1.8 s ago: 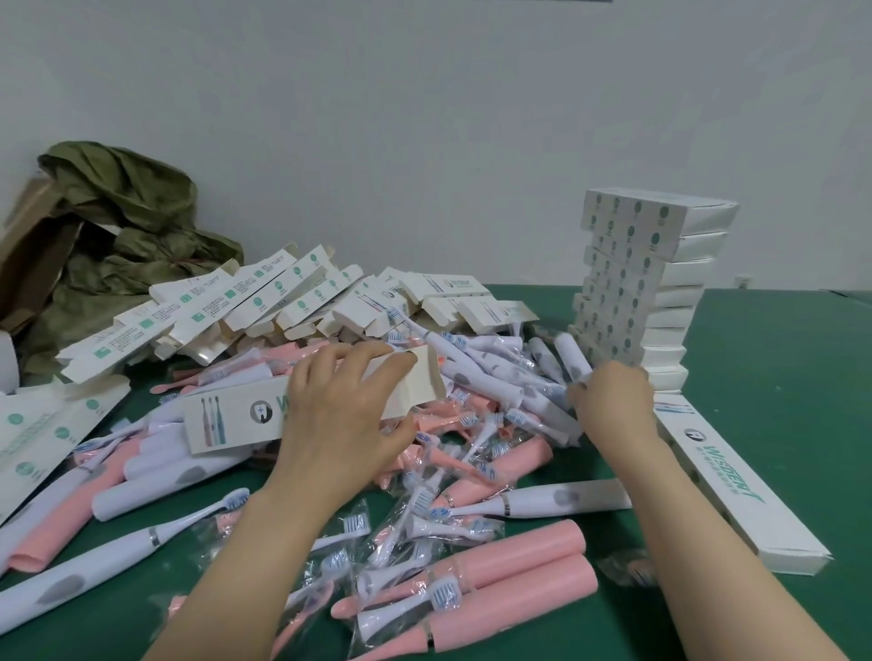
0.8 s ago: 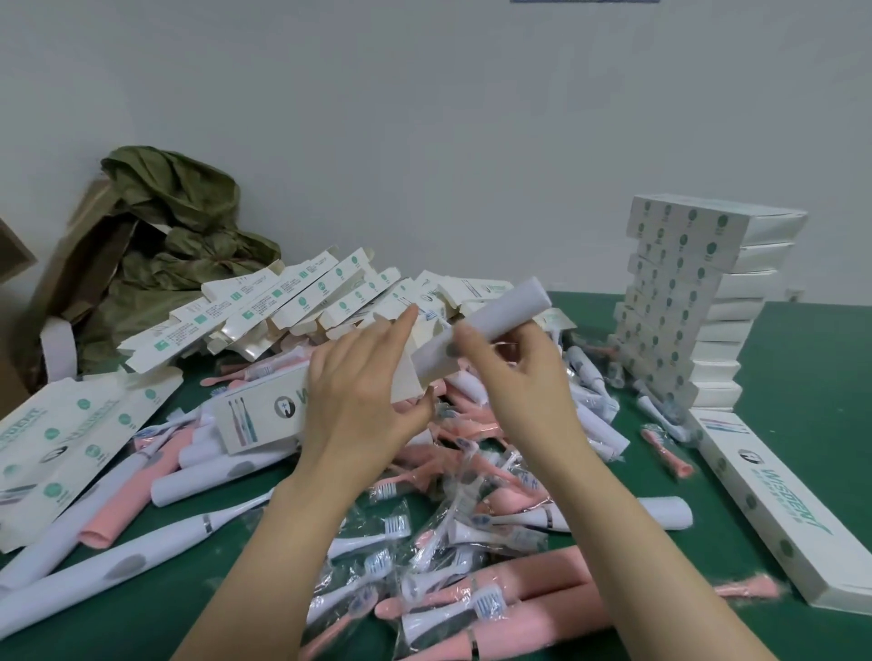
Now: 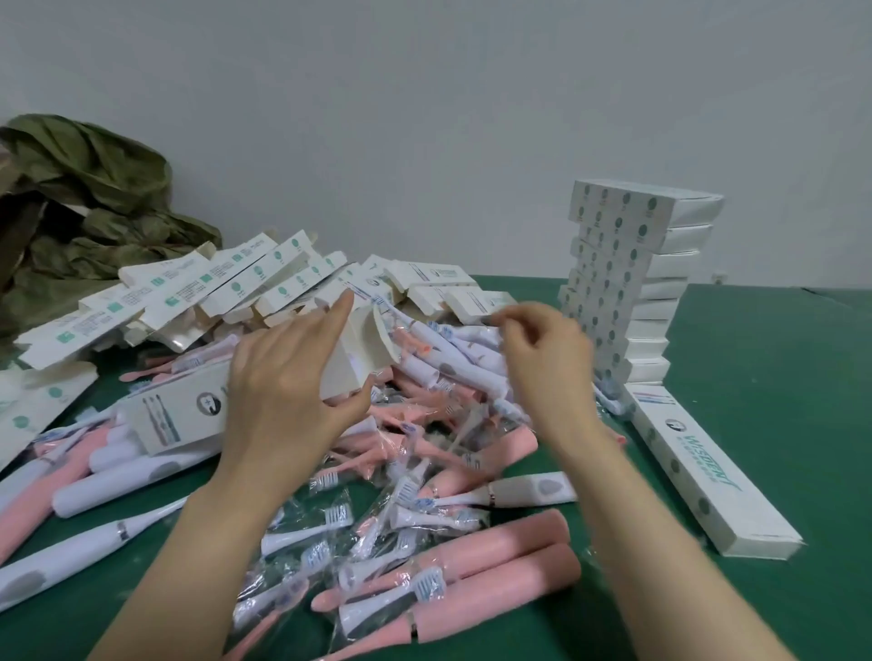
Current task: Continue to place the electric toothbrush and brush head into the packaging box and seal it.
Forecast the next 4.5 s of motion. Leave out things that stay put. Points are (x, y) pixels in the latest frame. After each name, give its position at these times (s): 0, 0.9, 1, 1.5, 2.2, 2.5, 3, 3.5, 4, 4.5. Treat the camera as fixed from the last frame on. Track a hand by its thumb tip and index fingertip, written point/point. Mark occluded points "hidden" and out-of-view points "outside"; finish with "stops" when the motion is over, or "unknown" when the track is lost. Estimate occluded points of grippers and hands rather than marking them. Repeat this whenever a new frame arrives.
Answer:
white Wisdent toothbrush box: (243, 394) (257, 396) (259, 394) (259, 396) (250, 395) (246, 395) (224, 399) (246, 400) stops
wrapped white brush head: (608, 401) (572, 388) (571, 386) (463, 327) (359, 333) (367, 328) hidden hidden hidden hidden
wrapped white brush head: hidden hidden hidden hidden (584, 374) (584, 374) (584, 374) (571, 366) (565, 362) (546, 340)
left hand: (363, 391)/(341, 297) (371, 409)/(363, 321) (371, 409)/(366, 320) (376, 403)/(368, 318) (364, 399)/(350, 310) (361, 403)/(350, 313) (341, 379)/(336, 323) (365, 413)/(356, 323) stops
right hand: (510, 323)/(482, 312) (583, 402)/(579, 401) (581, 391)/(576, 389) (451, 334)/(454, 329) (367, 342)/(342, 336) (370, 340)/(382, 312) (340, 356)/(307, 355) (552, 376)/(566, 372) (566, 381)/(581, 376) (556, 343)/(557, 330)

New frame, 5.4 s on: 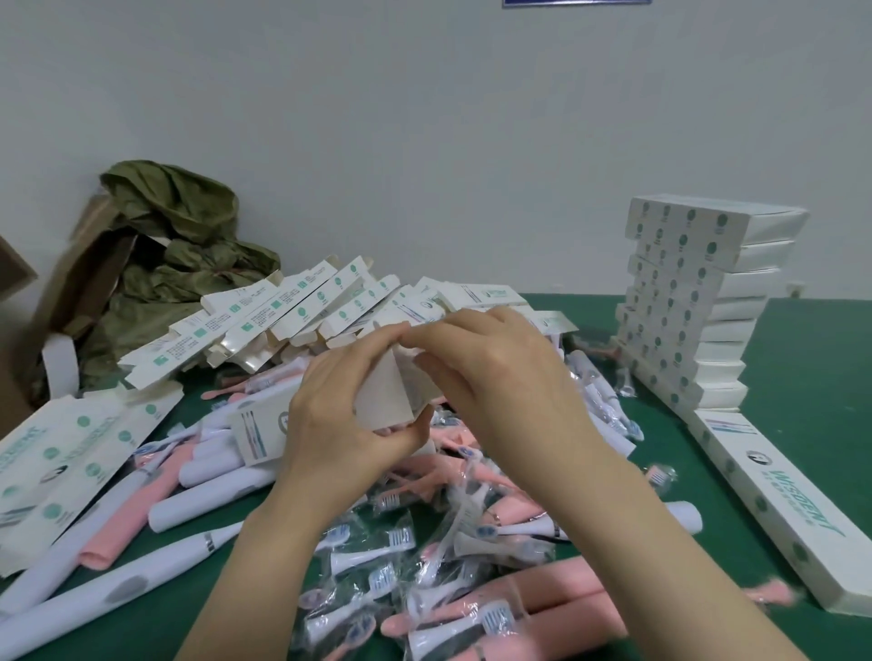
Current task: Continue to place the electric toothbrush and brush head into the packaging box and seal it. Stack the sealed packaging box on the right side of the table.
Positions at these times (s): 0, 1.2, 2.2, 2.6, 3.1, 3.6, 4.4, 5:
white Wisdent toothbrush box: (327, 409) (339, 406) (334, 413) (359, 399) (466, 398) (792, 443) (787, 459) (787, 459)
left hand: (429, 412)/(407, 322) (457, 430)/(411, 315) (416, 412)/(407, 350) (409, 430)/(405, 351) (455, 447)/(462, 371) (433, 449)/(446, 426) (439, 452)/(450, 426) (299, 367)/(289, 332)
right hand: (431, 361)/(408, 342) (466, 351)/(449, 389) (414, 390)/(425, 328) (443, 385)/(445, 318) (505, 455)/(545, 416) (832, 505)/outside (695, 463)/(745, 422) (502, 453)/(503, 468)

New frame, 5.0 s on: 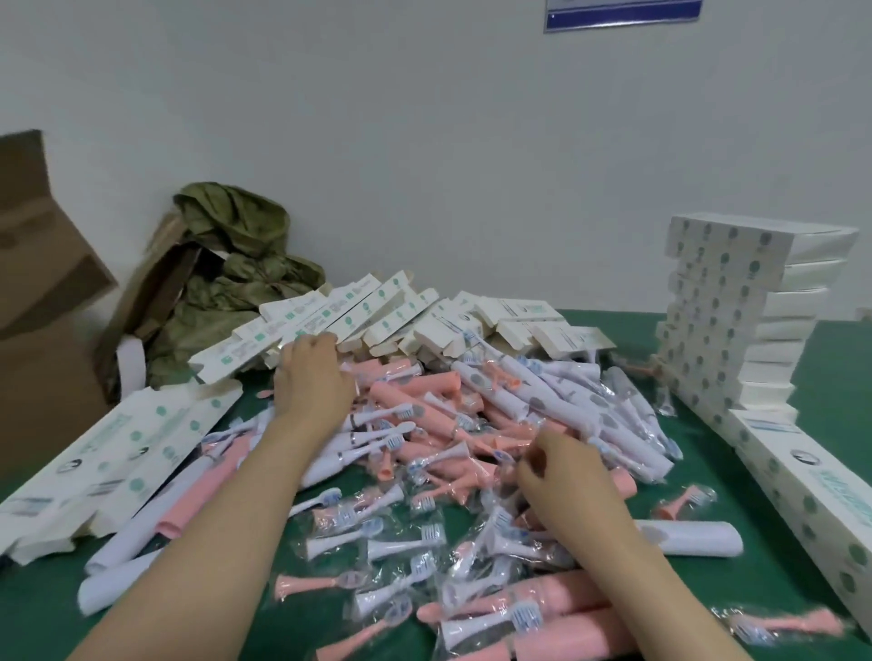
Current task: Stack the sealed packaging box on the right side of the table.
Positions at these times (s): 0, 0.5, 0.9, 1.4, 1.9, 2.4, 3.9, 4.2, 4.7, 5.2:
white Wisdent toothbrush box: (93, 457) (93, 457) (93, 457) (127, 456) (207, 421) (322, 403) (473, 360) (529, 342) (477, 324) (444, 344)
flattened white Wisdent box: (161, 452) (161, 452) (161, 452) (110, 485) (106, 480) (275, 461) (288, 446) stops
left hand: (337, 370)/(329, 338) (235, 427)/(127, 399) (216, 437)/(158, 429) (210, 458)/(127, 436) (227, 461)/(232, 393) (331, 448)/(326, 368) (471, 382)/(465, 351) (498, 457)/(472, 352) (472, 366)/(421, 299) (521, 356)/(506, 348)
right hand: (524, 458)/(526, 472) (516, 460)/(514, 482) (509, 464)/(510, 476) (512, 460)/(509, 479) (509, 440)/(510, 459) (485, 422)/(474, 423) (478, 365)/(456, 371) (531, 345)/(512, 339) (502, 335)/(497, 345) (523, 319)/(503, 288)

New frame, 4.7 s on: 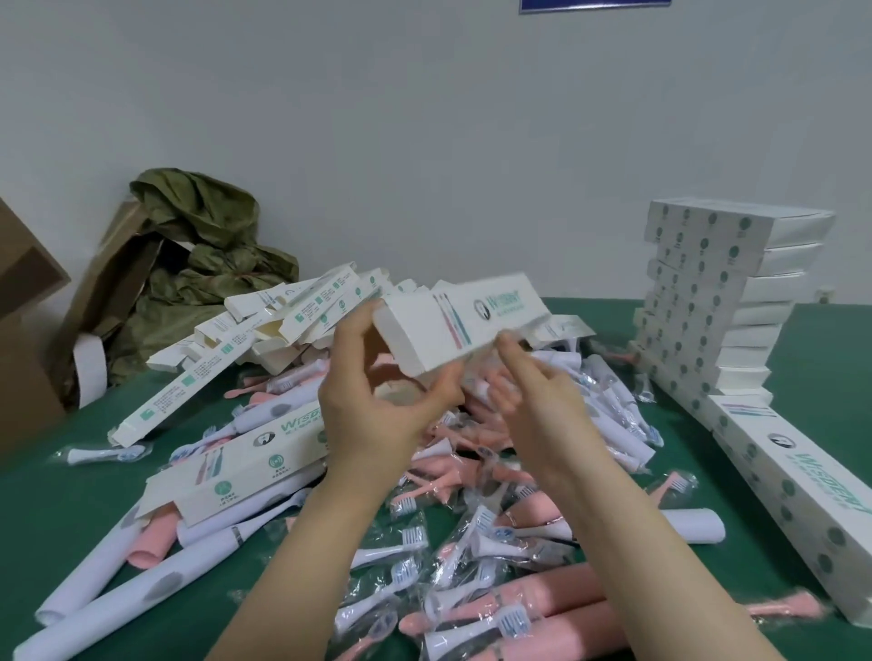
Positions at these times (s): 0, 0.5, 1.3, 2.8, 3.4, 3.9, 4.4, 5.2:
white Wisdent toothbrush box: (466, 319) (431, 341) (427, 360) (392, 361) (369, 349) (280, 365) (301, 389) (309, 409)
pink electric toothbrush: (529, 593) (529, 593) (529, 593) (529, 593) (529, 593) (475, 617) (488, 565) (506, 493)
pink electric toothbrush: (548, 638) (548, 638) (548, 638) (548, 638) (548, 638) outside (544, 581) (514, 585)
white electric toothbrush: (670, 526) (670, 526) (670, 526) (670, 526) (670, 526) (670, 526) (649, 557) (604, 548)
left hand: (461, 365)/(404, 292) (514, 353)/(497, 344) (499, 375)/(497, 304) (474, 378)/(499, 355) (478, 386)/(478, 315) (398, 375)/(393, 319) (413, 411)/(410, 351) (417, 415)/(408, 356)
right hand: (492, 329)/(486, 339) (515, 312)/(493, 279) (522, 337)/(530, 279) (510, 341)/(480, 346) (488, 335)/(457, 341) outside/(419, 610) (432, 568)/(395, 467) (534, 500)/(535, 476)

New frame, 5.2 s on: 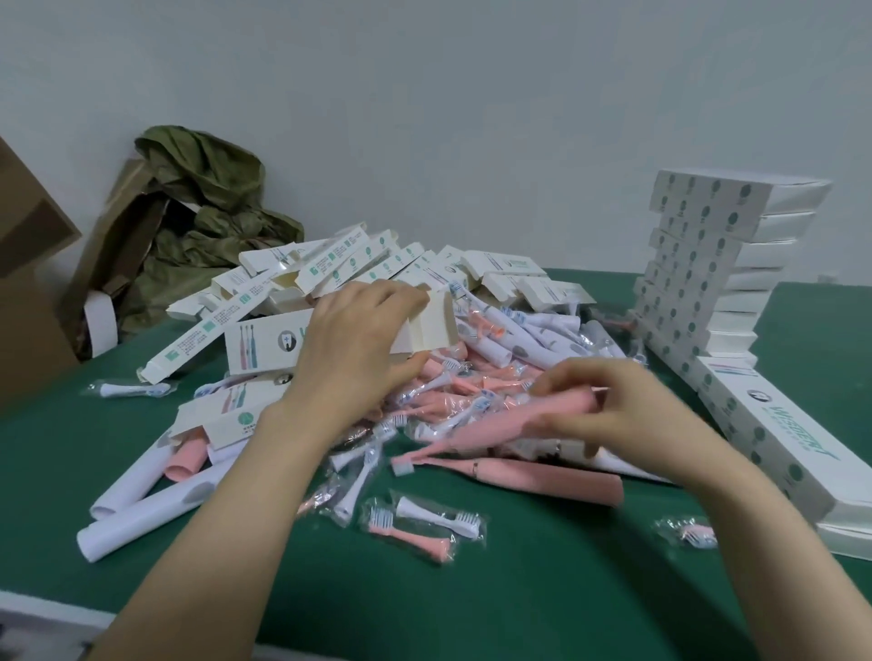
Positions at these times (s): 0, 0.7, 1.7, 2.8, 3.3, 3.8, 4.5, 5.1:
white Wisdent toothbrush box: (331, 335) (301, 325) (327, 329) (322, 339) (331, 338) (333, 334) stops
pink electric toothbrush: (504, 424) (524, 247) (401, 299) (395, 329) hidden hidden (407, 332) (414, 332)
wrapped pink brush head: hidden hidden hidden (494, 371) (422, 330) (426, 308) hidden hidden
left hand: (427, 352)/(420, 298) (400, 310)/(378, 254) (416, 301)/(386, 246) (410, 336)/(389, 280) (420, 338)/(398, 276) (412, 331)/(399, 275) (422, 348)/(398, 278) (427, 349)/(406, 278)
right hand: (530, 425)/(532, 404) (580, 223)/(608, 212) (469, 370)/(468, 376) (516, 379)/(502, 380) (426, 321)/(417, 336) (400, 297)/(415, 287) (484, 314)/(457, 298) (521, 352)/(514, 344)

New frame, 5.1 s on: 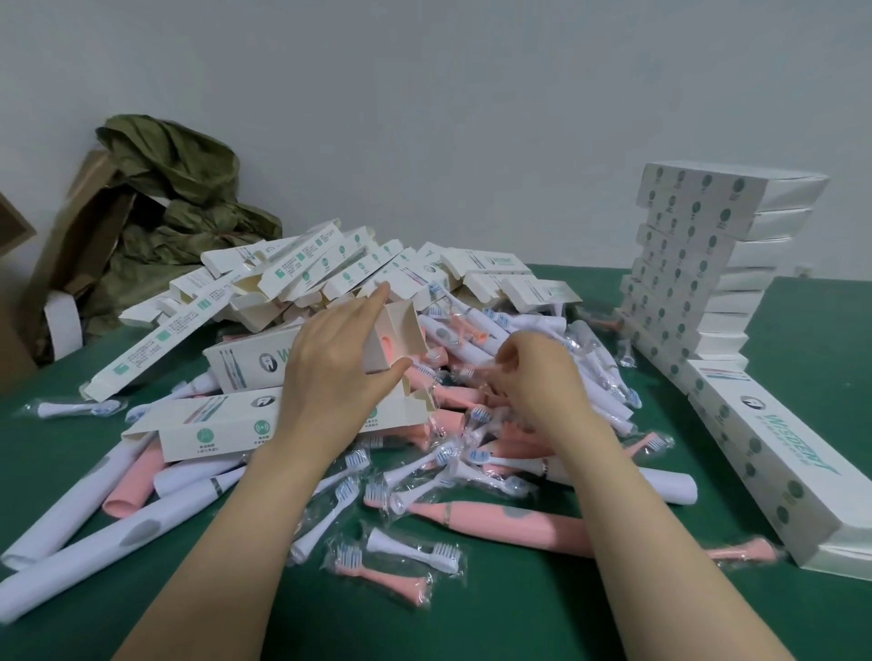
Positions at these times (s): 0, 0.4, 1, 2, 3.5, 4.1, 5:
white Wisdent toothbrush box: (304, 353) (305, 356) (310, 355) (321, 348) (377, 324) (407, 287) (798, 427)
wrapped pink brush head: (488, 368) (452, 306) (414, 313) hidden hidden hidden hidden
left hand: (404, 365)/(378, 288) (421, 349)/(376, 288) (409, 362)/(383, 290) (419, 370)/(393, 279) (432, 339)/(423, 271) (352, 366)/(350, 310) (388, 408)/(393, 388)
right hand: (506, 363)/(499, 354) (409, 338)/(414, 327) (382, 323)/(391, 326) (440, 315)/(455, 279) (460, 311)/(466, 265) (454, 352)/(483, 300) (804, 492)/outside

